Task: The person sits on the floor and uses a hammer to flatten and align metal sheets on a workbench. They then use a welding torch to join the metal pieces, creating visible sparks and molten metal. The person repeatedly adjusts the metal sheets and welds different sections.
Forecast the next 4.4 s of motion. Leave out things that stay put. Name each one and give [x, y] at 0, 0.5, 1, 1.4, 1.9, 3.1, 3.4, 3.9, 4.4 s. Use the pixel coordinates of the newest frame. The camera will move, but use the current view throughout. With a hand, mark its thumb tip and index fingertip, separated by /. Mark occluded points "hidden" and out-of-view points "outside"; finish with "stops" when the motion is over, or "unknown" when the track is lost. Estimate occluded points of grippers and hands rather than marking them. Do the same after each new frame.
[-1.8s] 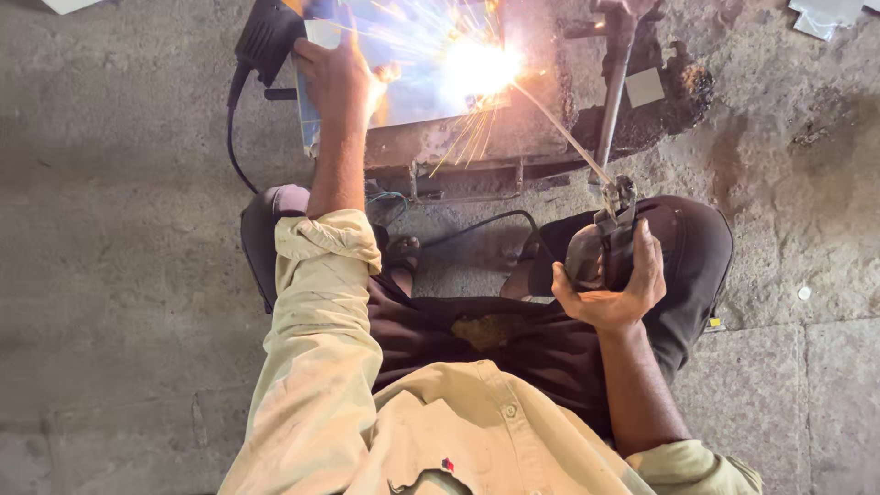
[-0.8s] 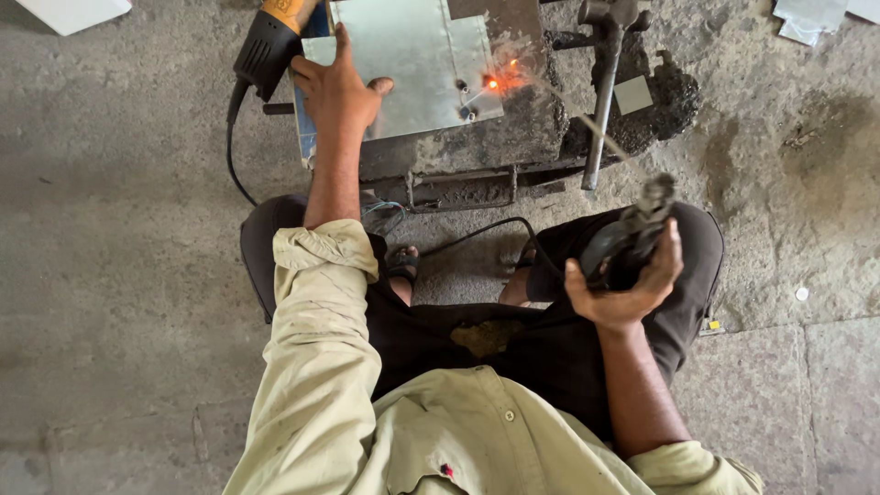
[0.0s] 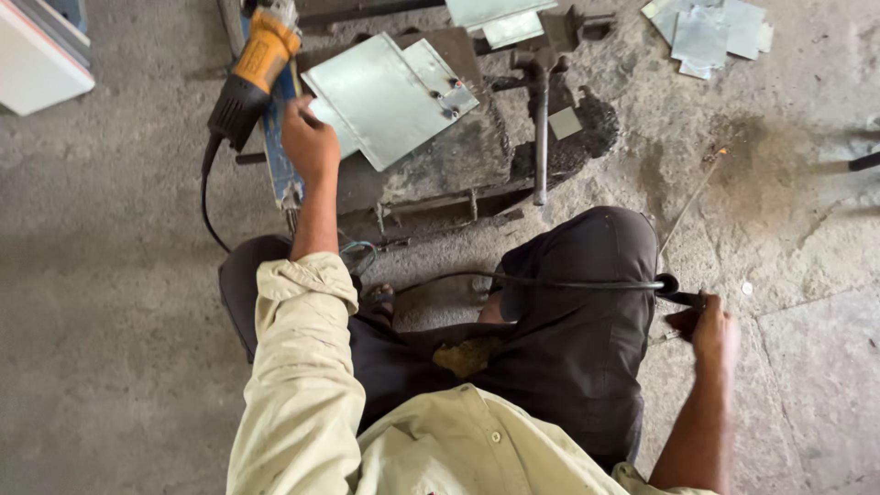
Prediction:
black welding electrode holder with rod: [683, 298] [710, 301] stops
large metal sheet with welded tabs: [385, 100] [407, 118] [393, 123] [393, 123] [408, 98] [417, 98] [418, 97] [406, 87] [396, 92]
small square metal piece: [564, 124] [564, 124] [575, 120] [569, 112] [448, 140] [430, 171] [429, 171] [446, 150] [463, 128]
left hand: [311, 108]/[309, 95] [345, 155]/[335, 142] outside [569, 450]/[623, 421] [363, 153]/[337, 127] [399, 166]/[374, 98] [399, 166]/[369, 106] [415, 159]/[394, 102] [428, 164]/[404, 122]
right hand: [716, 296]/[681, 303] [588, 150]/[586, 137] [572, 133]/[590, 109] [573, 111]/[584, 92] [456, 144]/[449, 119] [424, 187]/[436, 174] [428, 188]/[438, 166] [447, 160]/[453, 146] [464, 146]/[465, 133]

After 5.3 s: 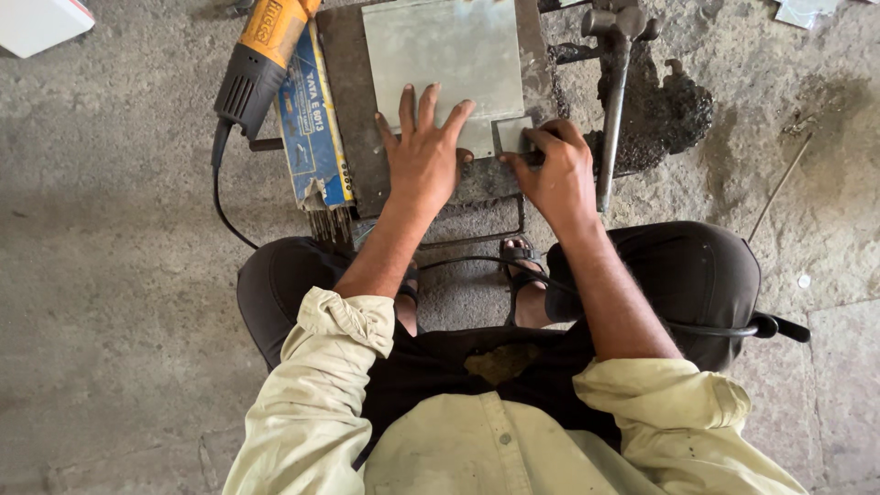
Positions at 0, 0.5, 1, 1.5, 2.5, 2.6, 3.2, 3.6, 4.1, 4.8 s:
black welding electrode holder with rod: [778, 327] [778, 327] [778, 327] [778, 327] [778, 327] [778, 327] [778, 327] [778, 327] [759, 308] [760, 315]
left hand: [443, 149]/[465, 106] [459, 156]/[471, 120] [458, 159]/[472, 131] [452, 153]/[486, 131] [455, 151]/[492, 141] [454, 152]/[489, 143] [473, 141]/[488, 150] [458, 136]/[497, 142] stops
right hand: [506, 158]/[529, 132] [503, 161]/[527, 145] [512, 161]/[525, 150] [518, 153]/[525, 145] [516, 150]/[526, 140] [517, 148]/[527, 140] [520, 153]/[520, 135] [730, 225]/[750, 208] [750, 311]/[710, 336] [783, 302]/[781, 317]

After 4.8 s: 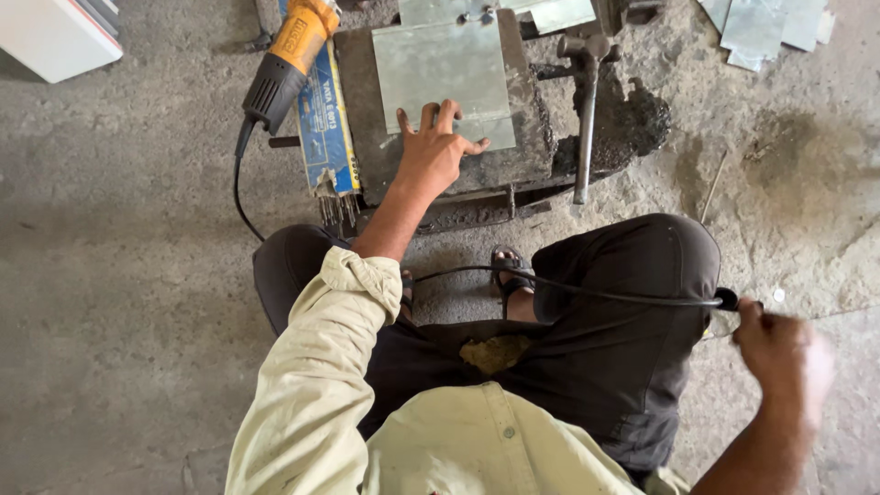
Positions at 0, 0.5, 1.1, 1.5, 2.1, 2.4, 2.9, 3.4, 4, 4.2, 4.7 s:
black welding electrode holder with rod: [740, 304] [733, 298] [733, 298] [733, 298] [727, 298] [746, 283] [728, 244] [712, 244] [717, 251] [720, 246] [616, 265]
left hand: [451, 145]/[481, 149] [474, 149]/[466, 154] [455, 151]/[426, 78] [467, 149]/[411, 78] [472, 147]/[402, 80] [472, 145]/[403, 77] [472, 145]/[400, 79] [467, 143]/[400, 74] [466, 143]/[397, 76] [466, 145]/[395, 75] [461, 139]/[392, 72]
right hand: [758, 289]/[761, 308] [497, 161]/[491, 144] [493, 169]/[488, 150] [497, 168]/[494, 147] [742, 300]/[697, 314] [761, 289]/[749, 272] [643, 251]/[759, 232] [636, 253]/[737, 233] [641, 258]/[745, 244] [639, 259]/[741, 244] [563, 289]/[638, 236]

